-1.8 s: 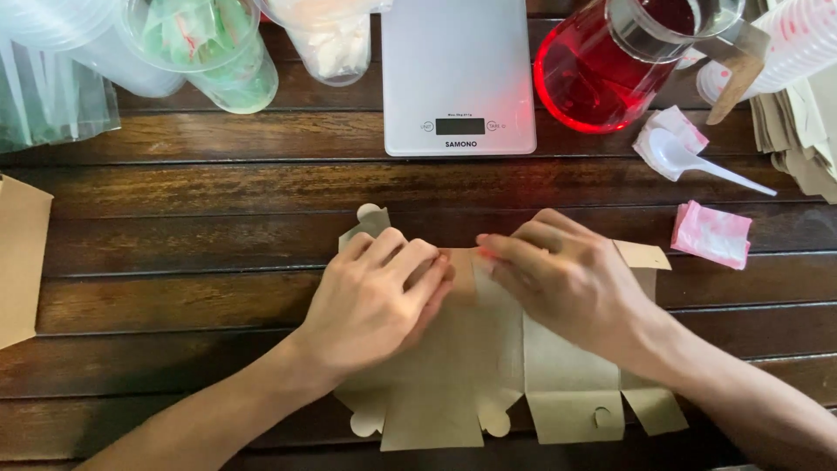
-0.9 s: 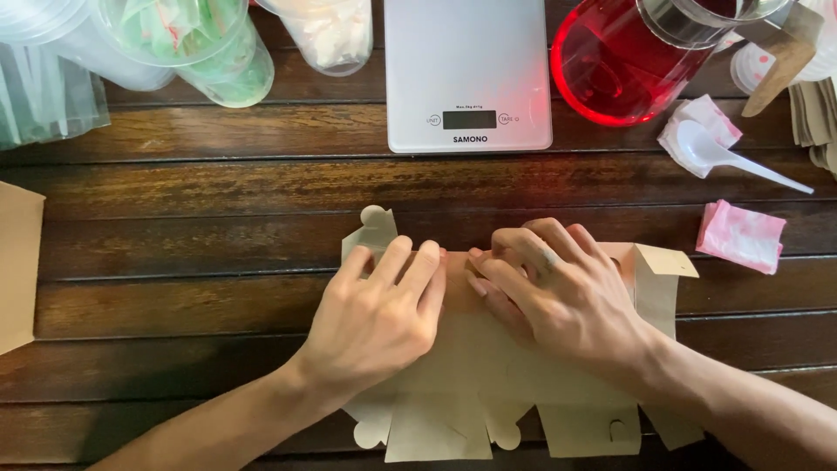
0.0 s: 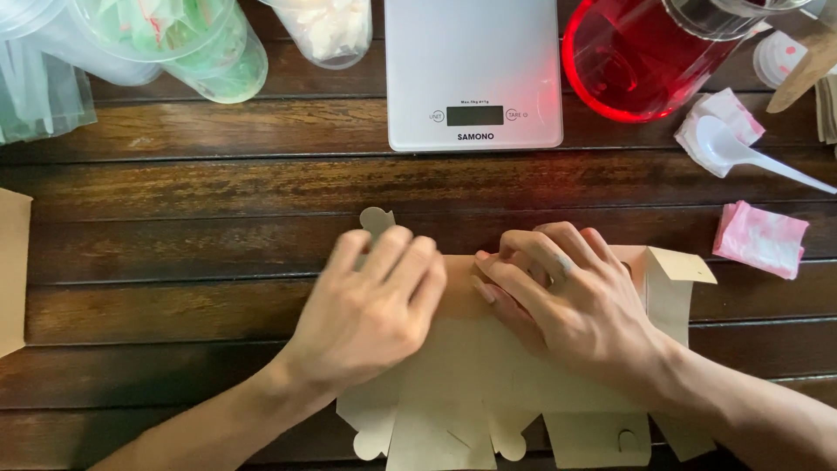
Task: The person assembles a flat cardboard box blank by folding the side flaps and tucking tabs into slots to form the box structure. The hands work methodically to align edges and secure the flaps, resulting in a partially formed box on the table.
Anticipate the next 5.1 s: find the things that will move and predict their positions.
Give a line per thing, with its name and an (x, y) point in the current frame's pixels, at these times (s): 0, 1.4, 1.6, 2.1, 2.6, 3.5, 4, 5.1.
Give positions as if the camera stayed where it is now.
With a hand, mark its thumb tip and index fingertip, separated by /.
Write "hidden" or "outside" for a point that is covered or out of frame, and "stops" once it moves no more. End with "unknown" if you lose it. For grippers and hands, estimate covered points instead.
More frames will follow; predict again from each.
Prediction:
left hand: (427, 264)/(425, 265) (405, 250)/(400, 275) (438, 262)/(440, 256) (446, 275)/(436, 275) (403, 265)/(400, 287) (445, 267)/(459, 258) (435, 289)/(481, 255) (440, 265)/(439, 271)
right hand: (483, 281)/(482, 259) (488, 283)/(485, 258) (488, 285)/(486, 262) (488, 285)/(486, 262) (488, 285)/(486, 259) (486, 287)/(511, 273) (489, 286)/(510, 268) (487, 288)/(518, 275)

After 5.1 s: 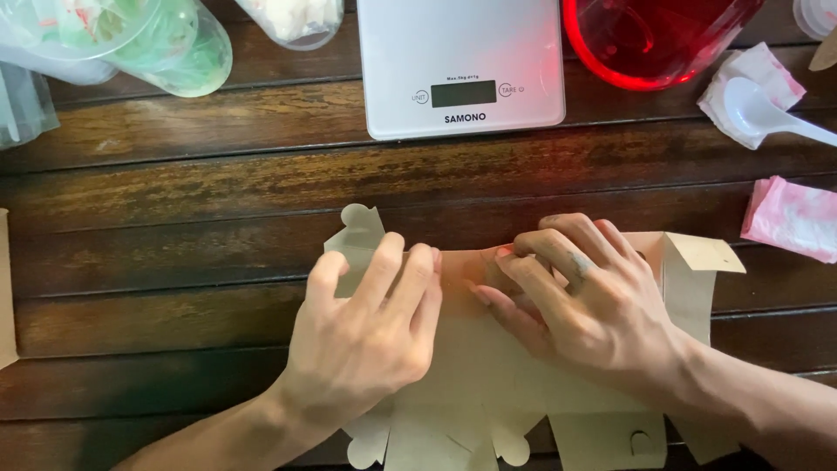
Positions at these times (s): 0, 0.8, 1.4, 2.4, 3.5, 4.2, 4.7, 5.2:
brown cardboard box blank: (515, 356) (515, 361) (511, 353) (511, 345) (512, 343) (513, 342) (531, 340) (524, 354)
left hand: (424, 264)/(424, 269) (365, 250)/(366, 283) (400, 275)/(402, 283) (397, 268)/(399, 260) (397, 268)/(399, 259) (396, 269)/(400, 262) (411, 269)/(412, 262) (433, 268)/(431, 265)
right hand: (479, 285)/(512, 269) (474, 282)/(501, 264) (490, 271)/(507, 266) (161, 379)/(161, 377) (256, 470)/(243, 464) unknown

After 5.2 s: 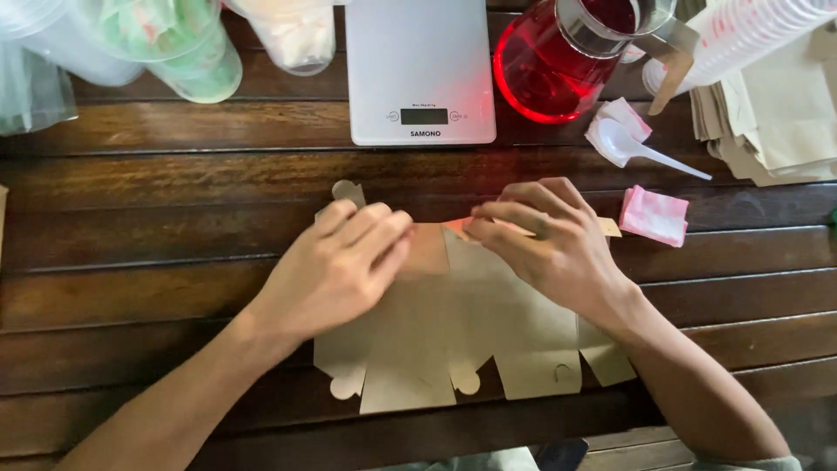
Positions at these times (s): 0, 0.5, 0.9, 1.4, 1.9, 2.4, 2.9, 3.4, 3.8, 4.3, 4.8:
left hand: (400, 239)/(398, 238) (411, 265)/(446, 248) (383, 223)/(375, 164) (363, 218)/(368, 210) (362, 229)/(366, 224) (364, 225)/(337, 219) (362, 224)/(361, 216) (366, 224)/(318, 222) (367, 225)/(323, 220) (368, 227)/(311, 218) (368, 226)/(326, 211)
right hand: (473, 229)/(471, 226) (493, 225)/(467, 225) (468, 259)/(466, 233) (471, 253)/(473, 229) (452, 298)/(440, 249) (455, 294)/(444, 248) stops

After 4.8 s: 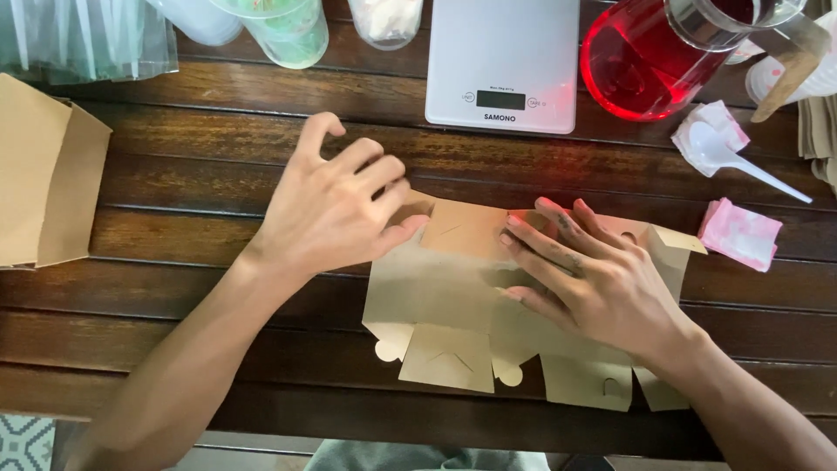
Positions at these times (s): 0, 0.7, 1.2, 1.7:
left hand: (428, 209)/(390, 188) (432, 213)/(365, 198) (428, 205)/(406, 195) (432, 188)/(366, 213)

